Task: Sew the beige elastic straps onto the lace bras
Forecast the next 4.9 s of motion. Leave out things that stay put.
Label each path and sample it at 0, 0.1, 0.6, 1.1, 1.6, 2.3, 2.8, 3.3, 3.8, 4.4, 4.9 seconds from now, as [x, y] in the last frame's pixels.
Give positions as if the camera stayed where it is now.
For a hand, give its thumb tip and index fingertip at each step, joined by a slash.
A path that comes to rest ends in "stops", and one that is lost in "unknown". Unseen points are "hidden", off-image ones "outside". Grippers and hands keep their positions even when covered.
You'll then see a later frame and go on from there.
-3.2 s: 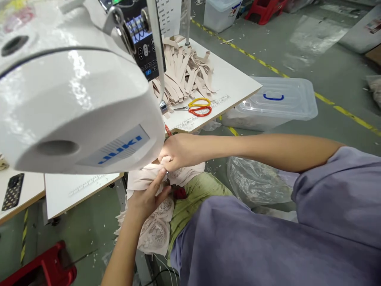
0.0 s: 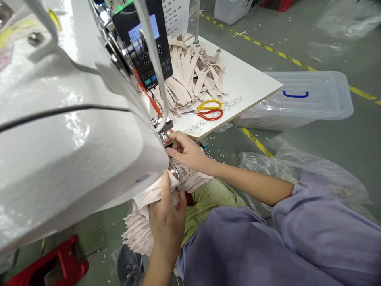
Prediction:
red and yellow scissors: [204, 110] [204, 110] [204, 110] [204, 110] [204, 110] [204, 110] [202, 133] [199, 223] [197, 233] [180, 241] [202, 181]
beige lace bra: [177, 179] [178, 179] [173, 183] [199, 182] [186, 187] [188, 182] [180, 199] [185, 204] [180, 214] stops
left hand: [213, 189]/[201, 170] [214, 189]/[202, 169] [218, 192]/[188, 180] [234, 226]/[234, 208] [219, 197]/[225, 208] [213, 193]/[217, 205] [207, 199]/[212, 202] [206, 200]/[213, 206] [198, 203]/[202, 213] [197, 203]/[201, 210] [194, 204]/[200, 209]
right hand: [203, 149]/[202, 142] [206, 150]/[205, 144] [213, 172]/[213, 164] [238, 198]/[237, 204] [226, 198]/[221, 196] [218, 201]/[218, 201] [244, 121]/[243, 116] [247, 211]/[237, 198] [253, 214]/[240, 201] [229, 211]/[221, 199] [243, 164]/[239, 155]

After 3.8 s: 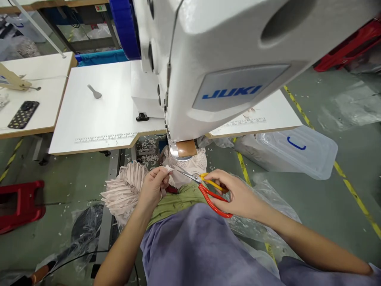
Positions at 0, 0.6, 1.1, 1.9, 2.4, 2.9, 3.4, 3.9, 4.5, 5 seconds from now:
red and yellow scissors: [204, 186] [187, 185] [220, 148] [260, 81] stops
beige lace bra: [183, 170] [180, 168] [183, 169] [190, 165] [182, 148] [187, 147] [189, 146] [194, 144] [194, 138] [194, 138]
left hand: [205, 168]/[204, 178] [203, 167]/[202, 176] [202, 165]/[203, 174] [212, 184]/[229, 172] [230, 179]/[221, 151] [223, 171]/[223, 150] [221, 166]/[217, 144] [221, 165]/[217, 142] [222, 167]/[215, 145] [227, 166]/[220, 144]
right hand: [248, 195]/[241, 181] [228, 186]/[223, 174] [257, 152]/[254, 144] [240, 162]/[238, 168] [231, 141]/[231, 140] [233, 132]/[233, 133] [229, 122]/[229, 123] [228, 122]/[228, 122] [237, 125]/[235, 124] [243, 134]/[239, 136]

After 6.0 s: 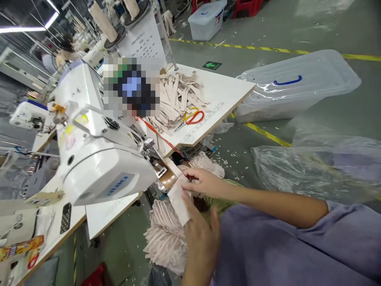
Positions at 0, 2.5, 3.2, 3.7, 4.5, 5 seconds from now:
beige lace bra: [190, 180] [198, 212] [198, 212] hidden hidden hidden
beige lace bra: hidden [179, 249] [200, 250] [197, 227] [192, 193] [191, 207]
beige elastic strap: hidden hidden hidden hidden [186, 177] [179, 189]
left hand: [241, 206]/[212, 191] [214, 233]/[213, 232] [217, 230]/[219, 232] unknown
right hand: [217, 185]/[219, 182] [224, 180]/[219, 169] [244, 264]/[249, 247] [217, 121]/[217, 122] [211, 167]/[215, 169] [197, 165]/[202, 165]

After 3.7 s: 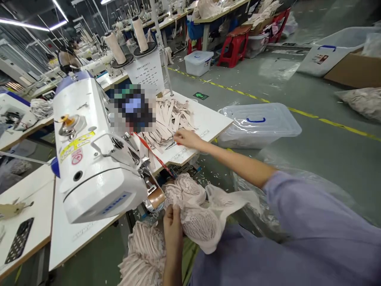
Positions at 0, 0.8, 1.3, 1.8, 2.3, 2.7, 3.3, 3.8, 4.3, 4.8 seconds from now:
beige lace bra: [182, 249] [182, 210] [178, 225] [181, 227] [182, 226] [183, 222] [180, 207] [180, 209] [181, 207] [177, 214]
beige elastic strap: hidden [178, 192] [169, 204] hidden hidden hidden [162, 191] [160, 196] [161, 193] [166, 196]
right hand: [212, 141]/[212, 141] [203, 184]/[207, 186] [190, 181]/[195, 181] [188, 181]/[189, 182] [189, 181]/[191, 182] [189, 181]/[191, 180] [187, 180]/[187, 179] [187, 180]/[186, 178] [189, 177]/[189, 178] [188, 180]/[190, 180]

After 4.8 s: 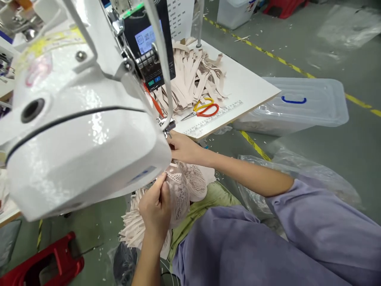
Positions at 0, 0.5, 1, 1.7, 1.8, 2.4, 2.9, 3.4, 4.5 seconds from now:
beige lace bra: [185, 187] [187, 184] [187, 183] [182, 184] [181, 183] [180, 188] [232, 196] [191, 191] [192, 195]
beige elastic strap: [171, 165] hidden hidden hidden hidden [168, 161] [213, 139] hidden [180, 204]
left hand: [200, 183]/[201, 172] [199, 180]/[200, 171] [197, 182]/[198, 172] [190, 184]/[190, 178] [190, 183]/[190, 177] [191, 186]/[192, 185] [265, 212]/[264, 223] [189, 197]/[189, 193] [210, 208]/[214, 205]
right hand: [200, 150]/[202, 151] [200, 149]/[201, 148] [200, 149]/[199, 148] [199, 149]/[198, 149] [199, 148]/[199, 148] [199, 149]/[199, 148] [271, 129]/[278, 130] unknown

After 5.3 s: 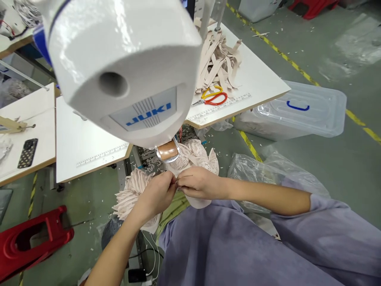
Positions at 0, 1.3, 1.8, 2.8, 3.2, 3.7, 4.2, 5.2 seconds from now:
beige lace bra: [193, 171] [193, 168] [193, 167] [186, 163] [184, 160] [190, 156] [191, 153] [184, 153]
beige elastic strap: [177, 180] [187, 163] [189, 163] [170, 147] [172, 147] hidden hidden hidden
left hand: [210, 180]/[210, 186] [213, 173]/[214, 172] [214, 171]/[215, 176] [195, 162]/[200, 151] [193, 161]/[202, 152] [199, 158]/[202, 149] [199, 159]/[203, 148] [198, 161]/[193, 157]
right hand: [217, 185]/[217, 188] [220, 167]/[220, 172] [220, 172]/[218, 173] [212, 149]/[205, 147] [215, 152]/[212, 137] [213, 138]/[202, 135] [211, 137]/[199, 132] [219, 141]/[216, 138]

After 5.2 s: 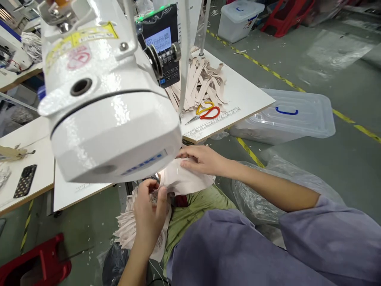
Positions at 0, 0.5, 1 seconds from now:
beige lace bra: [185, 177] [163, 225] [183, 208]
beige elastic strap: hidden [141, 209] [163, 201]
left hand: [199, 186]/[193, 181] [177, 210]/[183, 211] [193, 197]/[198, 199]
right hand: [219, 163]/[215, 159] [194, 230]/[190, 214] [199, 200]/[198, 200]

